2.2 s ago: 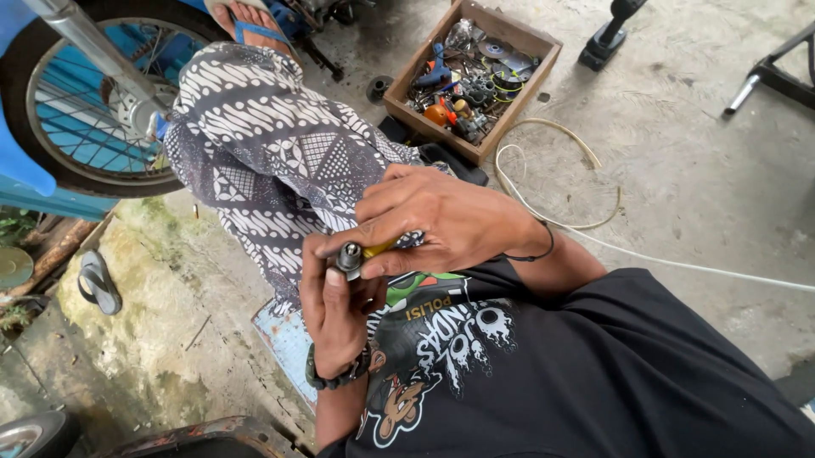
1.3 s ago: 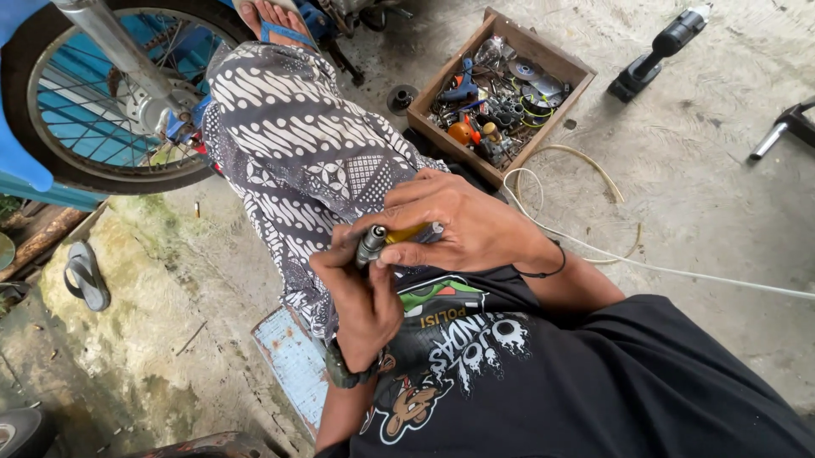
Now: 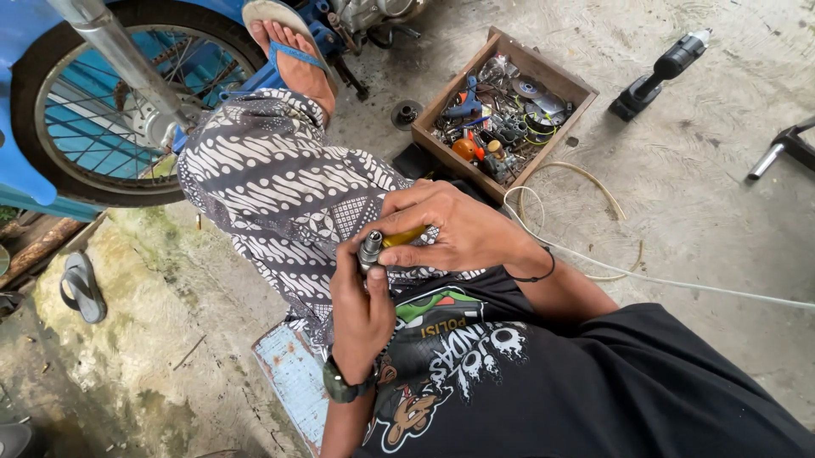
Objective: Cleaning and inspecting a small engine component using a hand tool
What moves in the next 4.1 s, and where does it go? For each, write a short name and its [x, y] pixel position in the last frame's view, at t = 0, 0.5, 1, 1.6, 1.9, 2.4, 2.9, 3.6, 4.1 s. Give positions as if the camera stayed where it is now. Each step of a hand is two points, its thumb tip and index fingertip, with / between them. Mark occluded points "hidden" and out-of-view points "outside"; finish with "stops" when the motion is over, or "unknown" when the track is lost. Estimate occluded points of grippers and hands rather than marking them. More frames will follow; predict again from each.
small stepped metal shaft: [371, 249] [371, 254] [402, 296] [396, 269] [394, 286] [384, 249] [417, 253] [427, 210] [428, 215]
yellow utility knife: [404, 235] [408, 243] [439, 278] [437, 257] [436, 268] [428, 238] [444, 237] [458, 204] [453, 200]
left hand: [371, 266]/[375, 247] [369, 269]/[375, 263] [387, 304]/[401, 315] [399, 288]/[402, 271] [379, 294]/[410, 306] [387, 260]/[388, 252] [400, 255]/[412, 289] [418, 226]/[436, 214] [405, 216]/[422, 260]
right hand: [379, 260]/[359, 239] [386, 268]/[360, 245] [425, 313]/[387, 289] [416, 286]/[378, 260] [416, 304]/[378, 278] [406, 269]/[374, 240] [426, 266]/[393, 242] [433, 222]/[406, 197] [438, 222]/[405, 203]

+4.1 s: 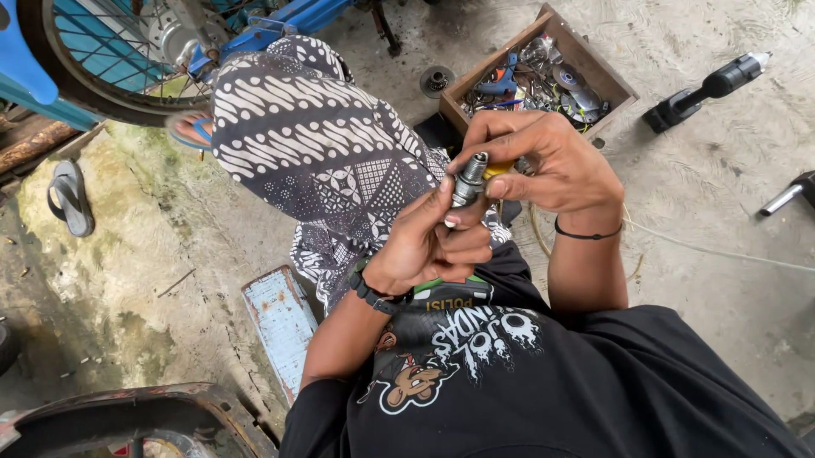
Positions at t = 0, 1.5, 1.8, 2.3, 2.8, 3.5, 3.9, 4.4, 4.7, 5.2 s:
small stepped metal shaft: [469, 181] [441, 165] [439, 164] [429, 153] [425, 144] [433, 147] [433, 135] [419, 158] [427, 163] [425, 163]
yellow utility knife: [502, 169] [492, 159] [492, 160] [500, 147] [488, 152] [494, 152] [485, 156] [470, 165] stops
left hand: [445, 178]/[452, 227] [420, 164]/[434, 215] [419, 162]/[435, 212] [411, 159]/[437, 199] [423, 163]/[455, 168] [441, 169]/[427, 137] [429, 154]/[414, 123] [411, 180]/[409, 152] [431, 181]/[420, 168] [423, 178]/[415, 171]
right hand: [482, 190]/[448, 163] [476, 176]/[445, 155] [476, 172]/[450, 160] [485, 150]/[465, 138] [463, 154]/[451, 127] [451, 160]/[457, 139] [442, 157]/[445, 141] [441, 175]/[436, 140] [437, 182]/[428, 142] [440, 174]/[426, 137]

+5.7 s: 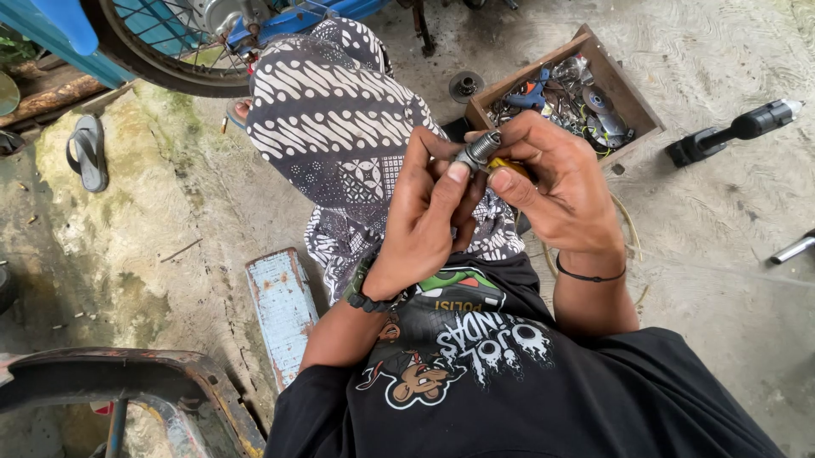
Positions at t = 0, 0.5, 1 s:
left hand: [462, 163]/[456, 172] [456, 155]/[453, 171] [449, 145]/[457, 166]

